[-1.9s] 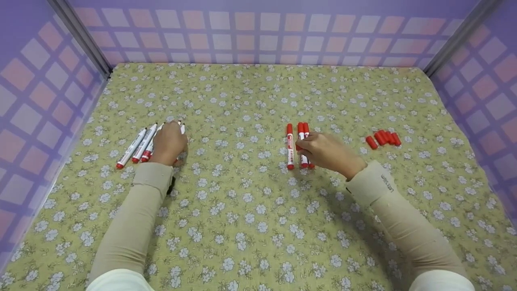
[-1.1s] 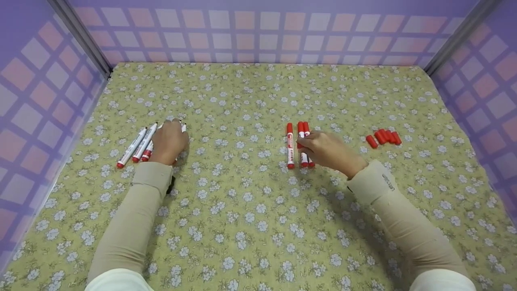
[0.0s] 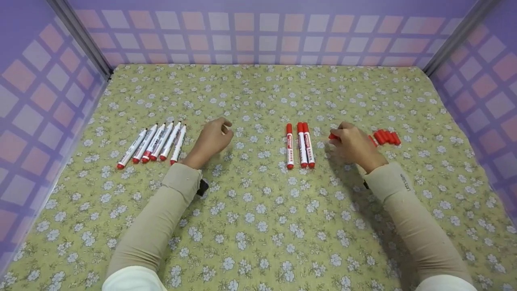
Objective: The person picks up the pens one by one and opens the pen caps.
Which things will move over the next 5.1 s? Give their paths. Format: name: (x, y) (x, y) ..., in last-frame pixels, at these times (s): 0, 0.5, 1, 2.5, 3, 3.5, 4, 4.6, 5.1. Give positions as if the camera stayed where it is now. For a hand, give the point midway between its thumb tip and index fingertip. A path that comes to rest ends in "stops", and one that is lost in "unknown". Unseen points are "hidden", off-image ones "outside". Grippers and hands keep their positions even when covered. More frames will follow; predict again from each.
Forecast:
red marker cap: (333, 137) (350, 133) (363, 136) (364, 143) (365, 142) (362, 143) hidden hidden hidden
white marker with red end: (290, 150) (290, 150) (290, 150) (290, 150) (289, 150) (288, 149) (286, 146) (285, 137) (283, 139)
red marker cap: (289, 129) (289, 129) (289, 129) (289, 129) (289, 126) (289, 126) (291, 125) (301, 124) (305, 130)
left hand: (231, 125) (258, 131) (275, 135) (291, 142) (290, 142) (287, 138) (287, 136) (292, 129) (296, 132)
right hand: (326, 136) (344, 131) (356, 135) (360, 142) (361, 141) (360, 139) (353, 134) (332, 123) (310, 126)

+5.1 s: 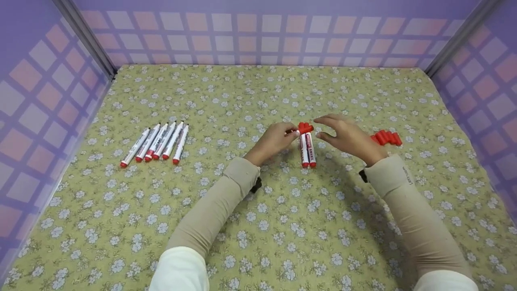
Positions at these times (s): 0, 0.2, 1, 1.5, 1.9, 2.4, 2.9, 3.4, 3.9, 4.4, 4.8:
white marker with red end: (284, 138) (282, 139) (274, 139) (271, 144) (270, 145) (271, 145) (270, 146) (269, 144) (251, 139) (227, 138) (212, 138)
red marker cap: (306, 129) (306, 133) (299, 139) (296, 145) (295, 147) (295, 147) (295, 144) (297, 142) (303, 140) stops
left hand: (298, 131) (297, 134) (291, 136) (290, 141) (289, 144) (290, 145) (290, 145) (284, 143) (262, 134) (234, 131) (217, 124)
right hand: (311, 126) (306, 130) (292, 140) (292, 147) (290, 146) (291, 146) (291, 144) (294, 144) (298, 141) (301, 141) (303, 140)

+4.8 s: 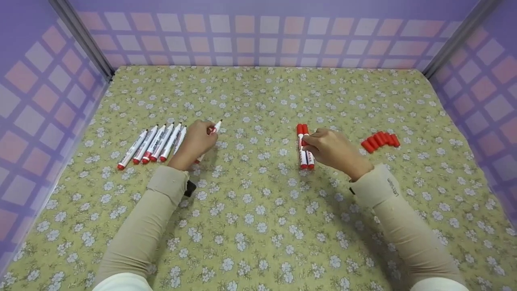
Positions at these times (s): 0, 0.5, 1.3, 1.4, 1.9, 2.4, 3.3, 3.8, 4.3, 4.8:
white marker with red end: (210, 140) (194, 143) (183, 147) stops
red marker cap: (304, 143) (304, 144) (302, 145) (302, 145) (303, 146) (303, 146) (315, 135) (333, 129) (345, 131) (356, 137)
left hand: (215, 126) (196, 130) (182, 138) (183, 139) (183, 140) (184, 141) (200, 123) (226, 123) (249, 127) (268, 133)
right hand: (301, 142) (300, 144) (298, 147) (299, 148) (301, 149) (300, 147) (309, 133) (327, 129) (340, 133) (351, 136)

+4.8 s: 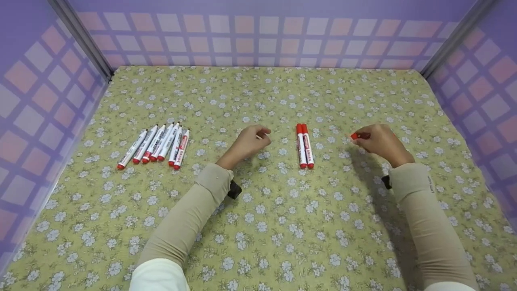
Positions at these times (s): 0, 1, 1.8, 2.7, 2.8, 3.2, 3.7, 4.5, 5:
red marker cap: (355, 137) (361, 145) stops
left hand: (268, 133) (290, 139) (296, 140) (300, 139) (301, 138) (302, 139) (298, 140) (297, 140) (297, 136)
right hand: (350, 136) (356, 147) stops

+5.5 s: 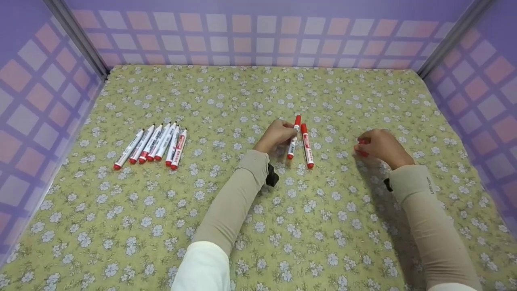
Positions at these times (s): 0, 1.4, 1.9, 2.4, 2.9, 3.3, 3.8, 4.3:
white marker with red end: (293, 140) (276, 127) (266, 129) (264, 129) (263, 130) (262, 130) (262, 133) (261, 134)
red marker cap: (298, 120) (298, 121) (296, 128) (294, 130) (290, 132) stops
left hand: (293, 129) (288, 122) (284, 129) (282, 128) (282, 130) (280, 131) stops
right hand: (352, 141) (314, 122) (297, 126) (284, 130) (283, 134) stops

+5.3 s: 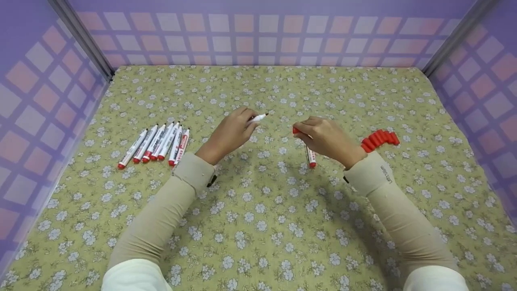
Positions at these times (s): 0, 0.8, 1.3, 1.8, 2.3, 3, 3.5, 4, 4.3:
white marker with red end: (245, 125) (212, 131) (195, 138) (188, 143) (188, 145) (187, 147) (188, 148) (188, 148) hidden
red marker cap: (296, 129) (298, 132) (296, 135) (295, 136) (295, 136) (296, 137) (297, 137) (309, 124) (323, 119)
left hand: (256, 119) (218, 116) (199, 124) (189, 131) (187, 133) (189, 134) (187, 132) (192, 117) (202, 115)
right hand: (291, 131) (292, 133) (291, 134) (290, 136) (291, 137) (291, 137) (292, 136) (304, 122) (317, 116)

